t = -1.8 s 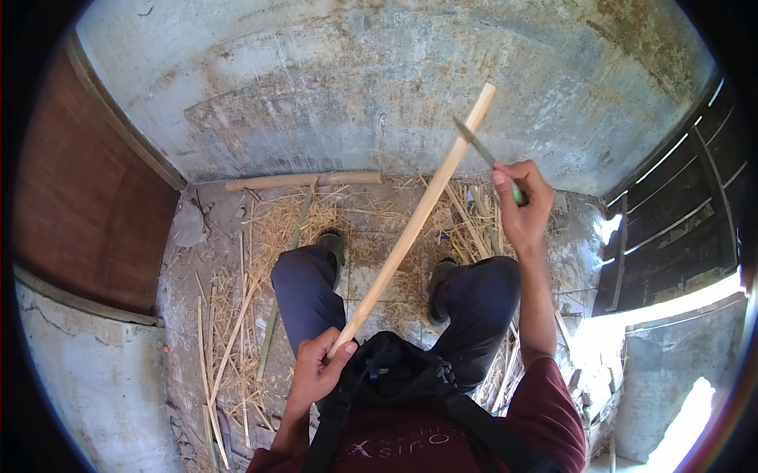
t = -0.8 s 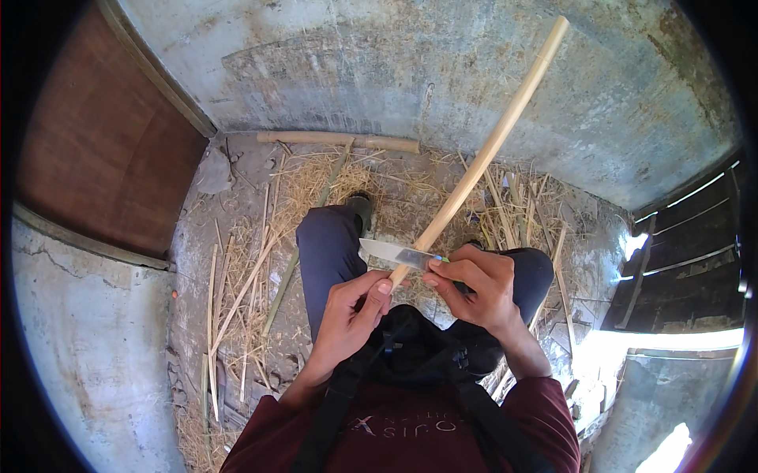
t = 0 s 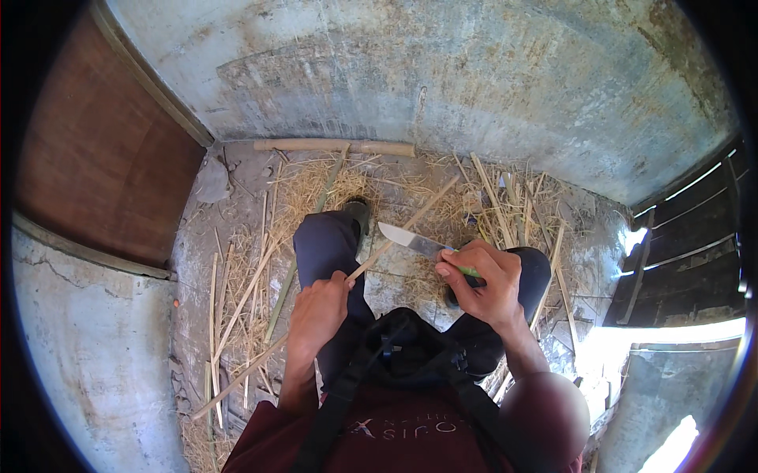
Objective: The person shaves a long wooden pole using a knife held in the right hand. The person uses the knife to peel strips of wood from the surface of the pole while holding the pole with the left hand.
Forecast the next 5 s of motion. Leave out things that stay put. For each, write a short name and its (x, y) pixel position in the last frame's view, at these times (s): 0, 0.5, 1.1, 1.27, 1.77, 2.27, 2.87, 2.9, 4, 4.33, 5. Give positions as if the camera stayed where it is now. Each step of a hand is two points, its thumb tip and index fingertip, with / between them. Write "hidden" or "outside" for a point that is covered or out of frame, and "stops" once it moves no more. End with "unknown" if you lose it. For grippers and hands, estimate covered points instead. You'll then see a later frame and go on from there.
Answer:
long pale wooden pole: (373, 258) (420, 224) (463, 212) (462, 206) (487, 212) (481, 211) (470, 220) (472, 221) (485, 202) (481, 203) (456, 200)
knife with green handle: (436, 251) (421, 247) (413, 271) (411, 272) (413, 279) (422, 268) (437, 252) (430, 257) (419, 282) (423, 278) (419, 265)
left hand: (346, 280)/(342, 286) (361, 286)/(367, 298) (385, 300)/(397, 302) (390, 303)/(398, 299) (394, 308)/(396, 289) (390, 306)/(388, 286) (383, 302)/(384, 291) (386, 302)/(386, 291) (393, 304)/(399, 292) (391, 304)/(395, 298) (378, 301)/(387, 310)
right hand: (440, 266)/(450, 255) (423, 261)/(432, 254) (416, 288)/(428, 274) (415, 290)/(428, 278) (416, 293)/(422, 279) (423, 281)/(440, 277) (442, 266)/(457, 259) (434, 273)/(449, 266) (419, 297)/(433, 287) (425, 292)/(439, 283) (423, 279)/(439, 271)

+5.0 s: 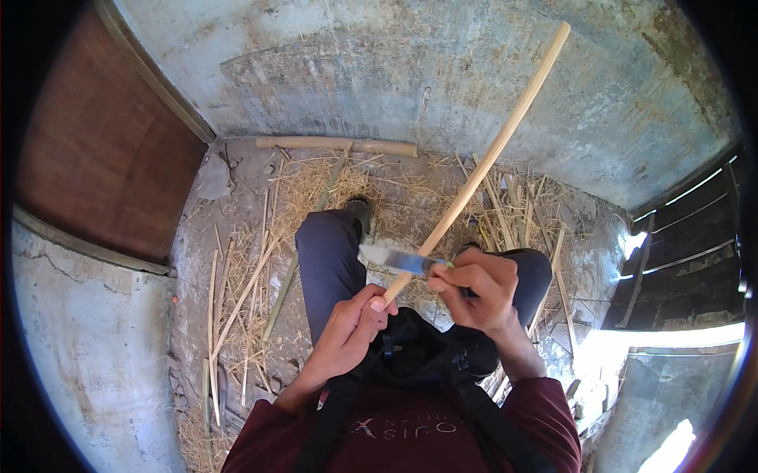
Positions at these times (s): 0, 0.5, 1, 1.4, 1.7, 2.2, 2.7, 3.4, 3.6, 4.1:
long pale wooden pole: (462, 200) (469, 198) (478, 201) (445, 194) (450, 200) (465, 196) (473, 195) (489, 196) (478, 190) (484, 190)
knife with green handle: (424, 265) (417, 276) (426, 277) (482, 223) (434, 248) (402, 281) (402, 293) (405, 290) (399, 292) (398, 288)
left hand: (382, 300)/(391, 309) (389, 299)/(400, 304) (396, 301)/(402, 299) (374, 299)/(383, 306) (378, 301)/(382, 312) (396, 296)/(402, 290) (403, 305)/(415, 297) (402, 293)/(407, 307) (399, 295)/(406, 308) (397, 297)/(395, 307)
right hand: (429, 279)/(445, 271) (419, 290)/(433, 285) (426, 288)/(442, 285) (480, 236)/(497, 236) (439, 266)/(454, 254) (411, 299)/(416, 285) (409, 307)/(414, 295) (410, 300)/(416, 296) (406, 304)/(412, 295) (403, 302)/(408, 295)

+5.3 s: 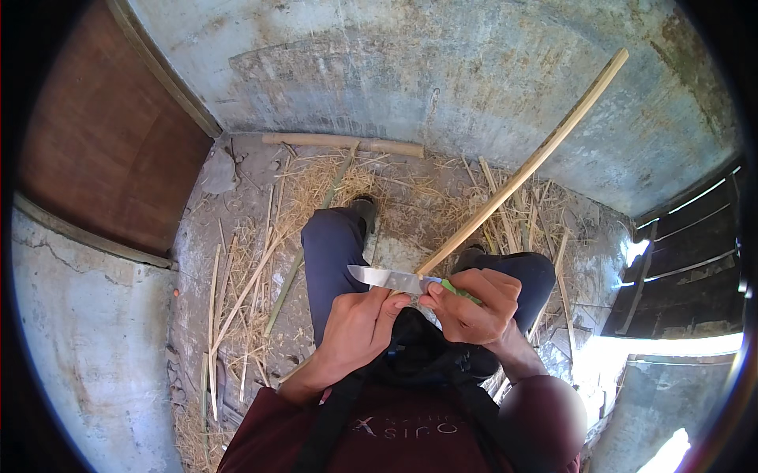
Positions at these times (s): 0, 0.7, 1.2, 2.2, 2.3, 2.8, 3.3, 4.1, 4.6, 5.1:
long pale wooden pole: (497, 201) (451, 208) (458, 194) (464, 198) (463, 204) (436, 205) (412, 199) (444, 184) (452, 181) (458, 184)
knife with green handle: (418, 284) (488, 217) (413, 269) (458, 239) (486, 213) (503, 173) (485, 194) (404, 277) stops
left hand: (404, 295)/(394, 299) (381, 299)/(374, 303) (393, 286)/(395, 288) (404, 301)/(394, 294) (402, 304)/(393, 298) (383, 298)/(381, 310) (369, 286)/(375, 304) (391, 292)/(408, 301) (391, 288)/(403, 303) (394, 285)/(407, 290)
right hand: (420, 296)/(429, 285) (486, 231)/(501, 233) (418, 285)/(429, 275) (462, 248)/(478, 250) (483, 227)/(500, 234) (504, 188)/(511, 184) (501, 198)/(498, 197) (413, 296)/(415, 283) (408, 297)/(412, 288) (407, 294)/(413, 288)

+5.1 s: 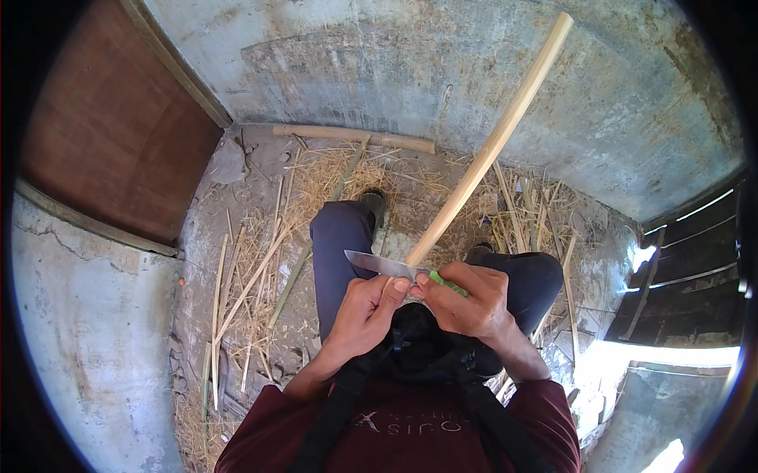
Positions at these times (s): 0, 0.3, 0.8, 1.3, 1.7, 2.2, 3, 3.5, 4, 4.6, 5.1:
long pale wooden pole: (471, 180) (476, 180) (478, 179) (493, 190) (499, 190) (478, 204) (484, 187) (479, 184) (489, 186) (496, 189) (499, 192)
knife with green handle: (411, 272) (412, 271) (414, 273) (426, 277) (442, 275) (543, 193) (422, 267) (417, 278) stops
left hand: (404, 280)/(416, 285) (407, 277)/(418, 287) (405, 279)/(402, 298) (413, 289)/(412, 292) (417, 288)/(416, 286) (402, 296)/(398, 300) (405, 283)/(417, 291) (408, 284)/(401, 308) (407, 287)/(417, 288) (404, 286)/(399, 299) (404, 286)/(404, 291)
right hand: (417, 289)/(423, 283) (418, 288)/(425, 282) (419, 287)/(424, 282) (430, 289)/(438, 281) (442, 285)/(453, 283) (524, 221)/(531, 230) (427, 285)/(439, 272) (419, 295)/(427, 281) (418, 295)/(426, 281) (415, 297)/(423, 284) (412, 295)/(423, 284)

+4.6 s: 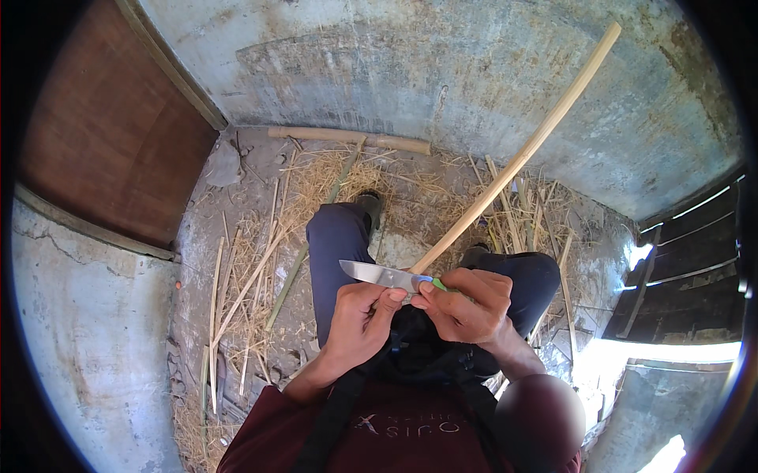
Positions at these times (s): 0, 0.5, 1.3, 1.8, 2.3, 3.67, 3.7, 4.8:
long pale wooden pole: (495, 190) (497, 194) (463, 173) (490, 188) (494, 195) (478, 193) (479, 193) (397, 171)
knife with green handle: (412, 281) (414, 281) (459, 245) (411, 281) (414, 280) (449, 263) (449, 263) (563, 148)
left hand: (403, 288)/(398, 301) (403, 288)/(403, 293) (392, 279)/(402, 275) (403, 292)/(403, 294) (404, 289)/(404, 287) (400, 282)/(404, 285) (399, 282)/(404, 285) (348, 281)/(362, 294)
right hand: (414, 299)/(422, 285) (411, 297)/(422, 286) (455, 267)/(472, 263) (412, 299)/(419, 284) (414, 296)/(421, 285) (445, 279)/(462, 278) (448, 277)/(465, 276) (566, 154)/(569, 164)

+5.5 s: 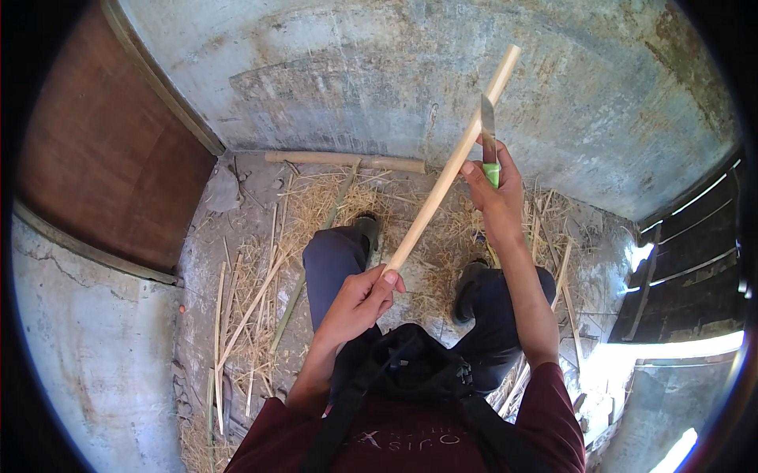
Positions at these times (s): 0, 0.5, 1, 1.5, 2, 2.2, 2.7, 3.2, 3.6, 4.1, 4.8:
long pale wooden pole: (436, 196) (435, 216) (433, 205) (428, 205) (433, 207) (434, 207) (429, 208) (428, 206) (431, 207) (437, 200) (434, 201)
knife with green handle: (489, 148) (501, 143) (482, 147) (425, 190) (423, 220) (418, 228) (428, 215) (453, 185) (483, 168) (479, 155) (535, 142)
left hand: (391, 272)/(400, 291) (420, 274)/(414, 245) (433, 235)/(427, 237) (426, 231)/(422, 240) (418, 258)/(409, 265) (417, 265)/(402, 274) (418, 261)/(391, 275) stops
right hand: (465, 160)/(472, 142) (471, 161)/(482, 150) (478, 156)/(485, 148) (434, 202)/(437, 191) (429, 234)/(433, 223) (424, 241)/(426, 228) (433, 228)/(437, 219) (462, 196)/(467, 195) (483, 176)/(489, 176) (486, 160)/(492, 160) (541, 144)/(548, 148)

